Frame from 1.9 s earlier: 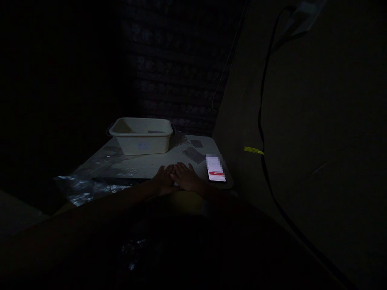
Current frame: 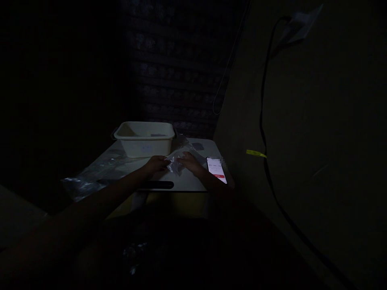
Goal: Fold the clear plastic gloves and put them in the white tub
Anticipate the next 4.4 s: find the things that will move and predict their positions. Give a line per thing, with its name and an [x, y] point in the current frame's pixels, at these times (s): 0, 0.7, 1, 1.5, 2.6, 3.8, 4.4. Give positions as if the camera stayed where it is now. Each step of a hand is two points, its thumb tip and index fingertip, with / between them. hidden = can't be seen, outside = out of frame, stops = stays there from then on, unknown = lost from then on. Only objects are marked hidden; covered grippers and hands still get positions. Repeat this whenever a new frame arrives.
clear plastic glove: [174, 164] [178, 153] [169, 137] [156, 146] hidden hidden hidden
clear plastic glove: [191, 148] hidden hidden hidden [190, 152] [190, 151] [178, 156]
left hand: [172, 162]/[170, 163] [146, 141]/[146, 131] [143, 149]/[146, 146] [143, 159]/[146, 157] [153, 153]/[152, 136] [163, 161]/[166, 146] [171, 161]/[172, 151]
right hand: [176, 159]/[177, 156] [183, 154]/[183, 155] [176, 136]/[175, 135] [165, 142]/[162, 141] [199, 161]/[199, 161] [199, 161]/[199, 163] [184, 155]/[183, 157]

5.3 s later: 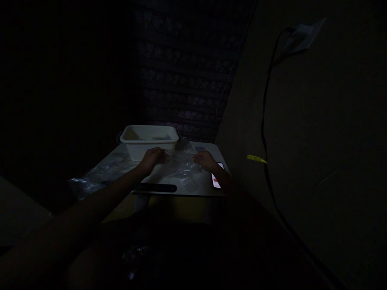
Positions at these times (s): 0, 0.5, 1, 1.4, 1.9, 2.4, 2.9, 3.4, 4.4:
clear plastic glove: [180, 168] [182, 168] [178, 174] [180, 174] [182, 173] [186, 173] [181, 172] stops
left hand: [164, 152]/[165, 154] [166, 168]/[163, 171] [161, 183]/[153, 188] [168, 172]/[168, 176] [174, 188]/[171, 173] [187, 204]/[189, 182] [193, 208]/[190, 199] [167, 168]/[163, 165] [172, 177]/[172, 168]
right hand: [194, 160]/[193, 161] [199, 157]/[198, 150] [194, 173]/[194, 172] [196, 172]/[189, 167] [193, 173]/[193, 167] [207, 179]/[202, 169] [195, 168]/[201, 162] [191, 174]/[191, 166] [191, 176]/[189, 167]

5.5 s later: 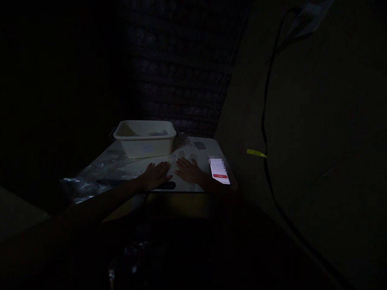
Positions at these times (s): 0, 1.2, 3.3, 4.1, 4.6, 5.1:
clear plastic glove: [174, 170] [185, 174] stops
left hand: [170, 178]/[170, 166] [169, 188]/[177, 178] [169, 180]/[170, 167] [188, 177]/[189, 168] [186, 180]/[179, 165] [185, 176]/[182, 166]
right hand: [175, 172]/[175, 163] [203, 187]/[196, 172] [201, 173]/[199, 163] [186, 169]/[184, 163] [185, 175]/[190, 165] [185, 175]/[188, 165]

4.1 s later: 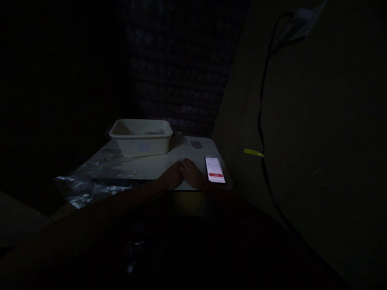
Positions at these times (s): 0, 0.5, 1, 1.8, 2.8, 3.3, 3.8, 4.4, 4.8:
clear plastic glove: [181, 171] [181, 172] [181, 172] [190, 171] [176, 170] [177, 169] [177, 173] [178, 174] [175, 174]
left hand: [184, 176]/[186, 167] [183, 179]/[176, 165] [181, 175]/[179, 166] [183, 184]/[181, 184] [165, 158]/[169, 163] [166, 166]/[166, 164] [163, 166]/[163, 169] [176, 189]/[174, 170] unknown
right hand: [182, 168]/[181, 162] [182, 174]/[187, 165] [181, 174]/[184, 164] [196, 159]/[198, 154] unknown

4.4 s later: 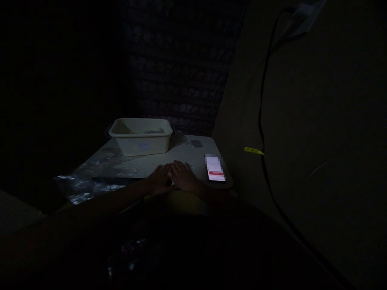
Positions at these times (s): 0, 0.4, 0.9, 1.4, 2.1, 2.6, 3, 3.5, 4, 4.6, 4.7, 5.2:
clear plastic glove: [178, 172] [175, 173] [180, 172] [178, 172] [171, 163] [175, 161] [174, 162] [177, 167] hidden hidden hidden hidden
right hand: [169, 175]/[170, 166] [173, 178]/[177, 167] [185, 174]/[191, 166] [186, 165]/[185, 165] [178, 157]/[175, 160] [177, 159]/[179, 159] [180, 162]/[181, 159] [188, 162]/[183, 159] [171, 174]/[172, 165] unknown

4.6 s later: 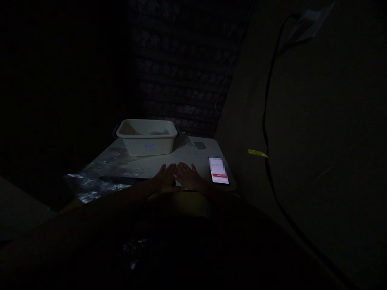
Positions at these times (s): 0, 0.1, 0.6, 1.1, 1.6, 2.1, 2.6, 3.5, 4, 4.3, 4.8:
clear plastic glove: hidden hidden hidden [178, 169] [175, 169] [175, 162] [174, 155] [177, 159] [176, 159] [194, 148] [141, 142]

